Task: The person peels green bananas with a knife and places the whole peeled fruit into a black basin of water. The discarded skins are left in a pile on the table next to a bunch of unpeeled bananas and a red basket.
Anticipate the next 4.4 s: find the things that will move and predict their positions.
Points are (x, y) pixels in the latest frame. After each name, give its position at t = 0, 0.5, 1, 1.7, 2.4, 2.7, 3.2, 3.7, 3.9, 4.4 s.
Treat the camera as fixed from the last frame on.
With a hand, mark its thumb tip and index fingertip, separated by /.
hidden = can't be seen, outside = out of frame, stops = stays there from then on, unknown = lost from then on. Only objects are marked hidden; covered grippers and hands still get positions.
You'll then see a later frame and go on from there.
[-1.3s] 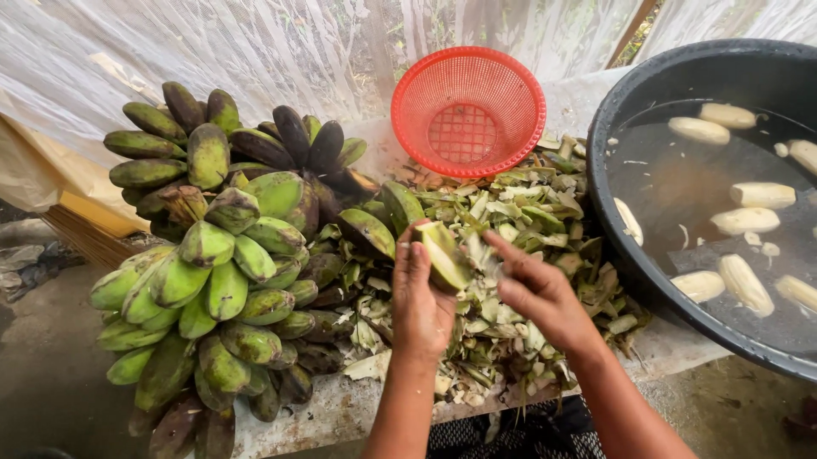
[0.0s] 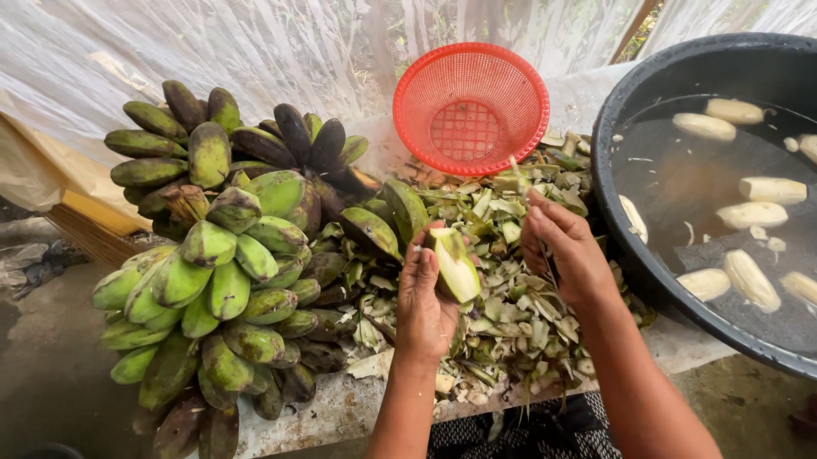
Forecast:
partly peeled green banana: (454, 264) (437, 246) (443, 258) (414, 252) (434, 243) (438, 252) (443, 260) (440, 262) (446, 262) (454, 259)
metal kitchen knife: (536, 223) (489, 301) (487, 294) (534, 246) (473, 283) (477, 288) (477, 294) (529, 266) (520, 265) (495, 302)
left hand: (425, 254)/(438, 227) (445, 266)/(429, 232) (466, 278)/(441, 253) (382, 246)/(402, 215) (412, 231)/(428, 209) (416, 230)/(436, 214) (424, 238)/(448, 224) (413, 242)/(436, 217) (421, 244)/(434, 214) (435, 256)/(442, 224)
right hand: (534, 212)/(516, 197) (486, 285)/(461, 238) (487, 277)/(462, 242) (529, 229)/(527, 238) (465, 304)/(458, 250) (476, 301)/(463, 262) (476, 315)/(461, 266) (524, 236)/(504, 214) (512, 248)/(508, 207) (483, 282)/(472, 230)

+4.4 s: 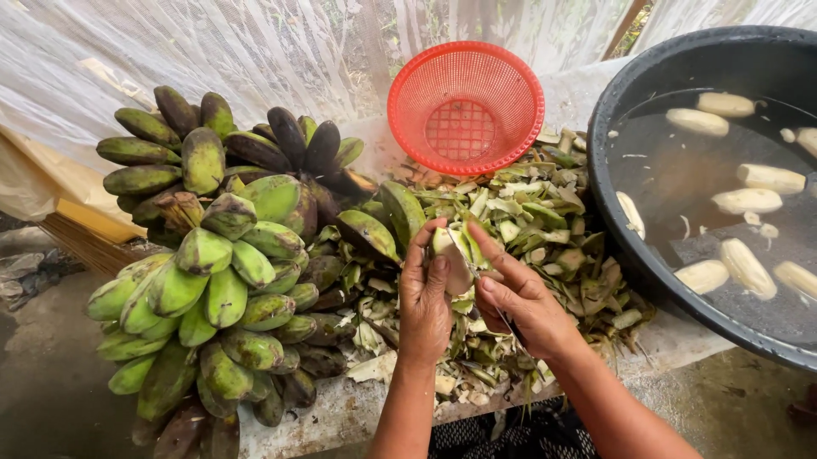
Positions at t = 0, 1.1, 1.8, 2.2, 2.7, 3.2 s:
partly peeled green banana: (453, 259) (426, 250) (439, 255) (431, 258) (417, 254) (427, 250)
metal kitchen knife: (495, 301) (503, 233) (478, 289) (484, 296) (483, 251) (461, 290)
left hand: (435, 256)/(441, 224) (398, 241)/(407, 208) (434, 258)/(429, 232) (417, 274)/(405, 242) (389, 250)/(396, 223) (393, 251)/(419, 224)
right hand: (483, 281)/(471, 229) (500, 247)/(519, 195) (475, 283)/(459, 247) (489, 264)/(454, 244) (483, 266)/(503, 204) (462, 305)/(453, 253)

